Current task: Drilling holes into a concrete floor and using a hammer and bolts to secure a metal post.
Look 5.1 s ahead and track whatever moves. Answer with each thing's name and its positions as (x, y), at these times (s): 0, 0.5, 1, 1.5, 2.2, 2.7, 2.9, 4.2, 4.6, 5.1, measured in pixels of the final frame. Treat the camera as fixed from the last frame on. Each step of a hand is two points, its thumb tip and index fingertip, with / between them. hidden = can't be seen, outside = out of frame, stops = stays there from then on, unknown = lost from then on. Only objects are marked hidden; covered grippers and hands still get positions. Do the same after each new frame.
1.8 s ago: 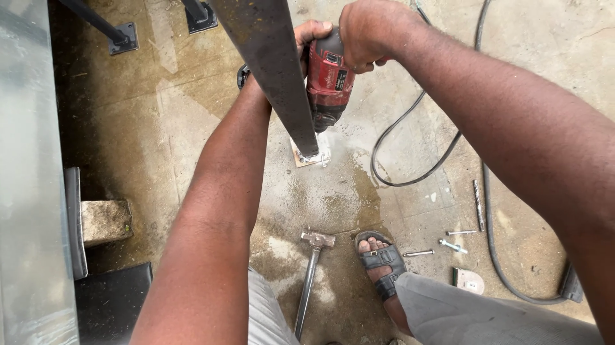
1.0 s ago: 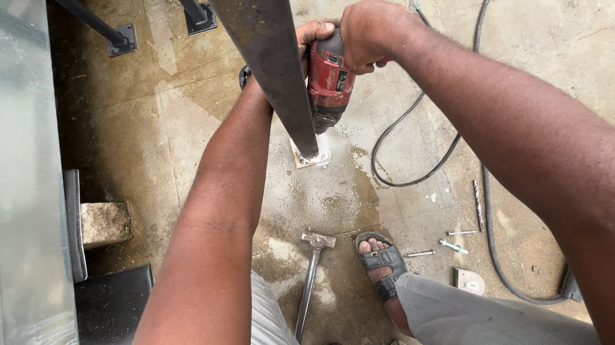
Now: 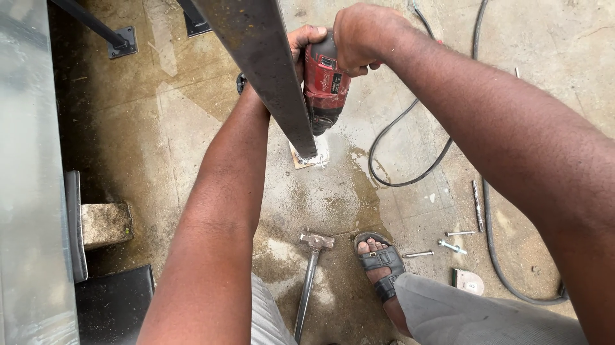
red corded hammer drill: (326, 82) (326, 85) (330, 92) (329, 94) (329, 95) (328, 96) (330, 96) (331, 94) (333, 84) (354, 38)
left hand: (317, 30)/(328, 35) (323, 33)/(332, 41) (327, 48)/(343, 42) (328, 49)/(341, 43) (327, 51)/(338, 44) (327, 52)/(339, 42) (328, 53)/(341, 41) (330, 55)/(338, 40) (338, 67)/(341, 50) (305, 13)/outside
right hand: (372, 68)/(364, 63) (370, 71)/(365, 66) (368, 80)/(366, 80) (368, 83)/(362, 78) (368, 84)/(364, 82) (366, 87)/(362, 86) (367, 85)/(365, 82) (370, 88)/(365, 78) (374, 74)/(366, 64) (404, 15)/(379, 8)

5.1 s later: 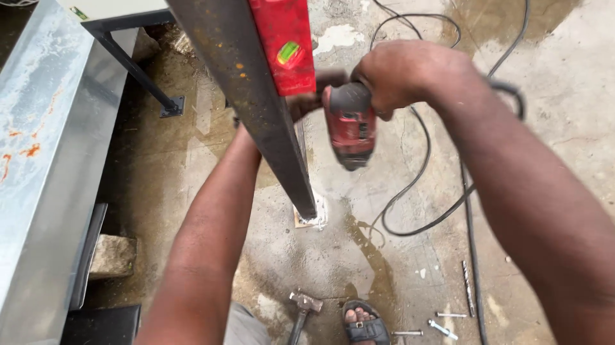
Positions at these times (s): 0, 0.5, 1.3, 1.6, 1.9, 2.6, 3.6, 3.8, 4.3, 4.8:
red corded hammer drill: (350, 123) (335, 233) (363, 195) (372, 161) (370, 157) (364, 157) (335, 163) (335, 162) (339, 153) (366, 169)
left hand: (315, 100)/(326, 80) (272, 264)/(296, 225) (331, 171)/(337, 169) (353, 132)/(351, 141) (356, 130)/(350, 137) (348, 126)/(349, 127) (275, 251)/(279, 247) (285, 256)/(288, 254) (289, 264)/(292, 262) (303, 247)/(298, 239)
right hand: (388, 112)/(371, 104) (362, 218)/(346, 206) (400, 189)/(360, 158) (407, 160)/(375, 124) (402, 156)/(375, 121) (392, 156)/(367, 127) (365, 164)/(364, 160) (365, 162)/(363, 157) (366, 154)/(365, 146) (407, 159)/(387, 143)

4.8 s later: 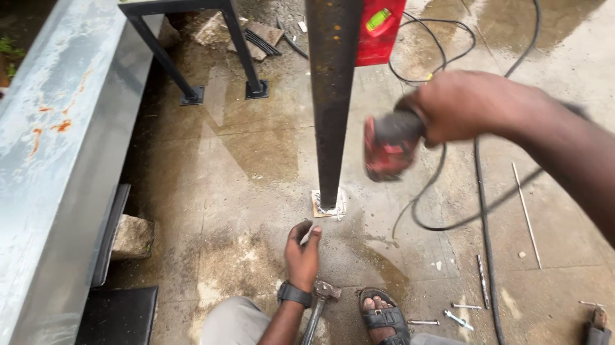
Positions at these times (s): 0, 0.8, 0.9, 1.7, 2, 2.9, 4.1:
red corded hammer drill: (389, 146) (271, 179) (272, 176) (282, 178) (288, 164) (311, 164) (308, 162)
left hand: (318, 230)/(312, 224) (236, 157)/(257, 151) (237, 156)/(258, 149) (255, 158)/(271, 151) (262, 132)/(281, 128) (307, 101)/(306, 105) (311, 102)/(308, 108)
right hand: (429, 135)/(410, 122) (289, 185)/(269, 160) (288, 179)/(264, 154) (293, 190)/(280, 158) (305, 167)/(299, 143) (299, 159)/(311, 124) (286, 152)/(318, 117)

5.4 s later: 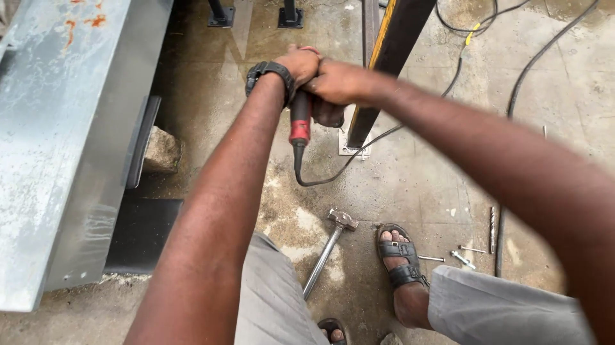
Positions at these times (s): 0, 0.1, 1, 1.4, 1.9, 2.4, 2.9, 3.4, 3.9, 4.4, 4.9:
red corded hammer drill: (315, 103) (326, 99) (325, 95) (328, 96) (333, 96) (335, 96) (335, 96) (335, 97) (337, 98) (341, 100) (344, 101)
left hand: (314, 67)/(319, 64) (333, 59)/(335, 46) (330, 96)/(303, 56) (333, 99)/(309, 58) (343, 99)/(314, 56) (345, 100)/(319, 55) (344, 101)/(318, 59) (342, 102)/(317, 59) (346, 104)/(323, 62) (347, 105)/(323, 60) (350, 108)/(328, 61)
right hand: (305, 79)/(308, 97) (330, 91)/(336, 97) (449, 236)/(439, 209) (448, 243)/(438, 218) stops

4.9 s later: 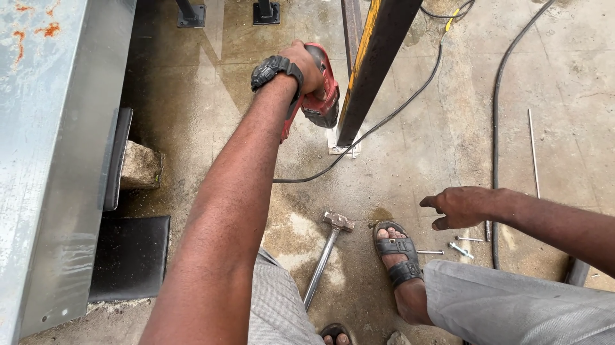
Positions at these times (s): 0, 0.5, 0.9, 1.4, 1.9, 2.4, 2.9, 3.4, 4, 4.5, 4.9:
left hand: (326, 99)/(297, 50) (324, 100)/(297, 51) (322, 100)/(296, 52) (326, 97)/(300, 51) (323, 98)/(297, 55) (322, 103)/(298, 55) (324, 103)/(296, 53) (324, 104)/(299, 57) (322, 105)/(302, 57) (320, 108)/(300, 72) (314, 106)/(295, 63)

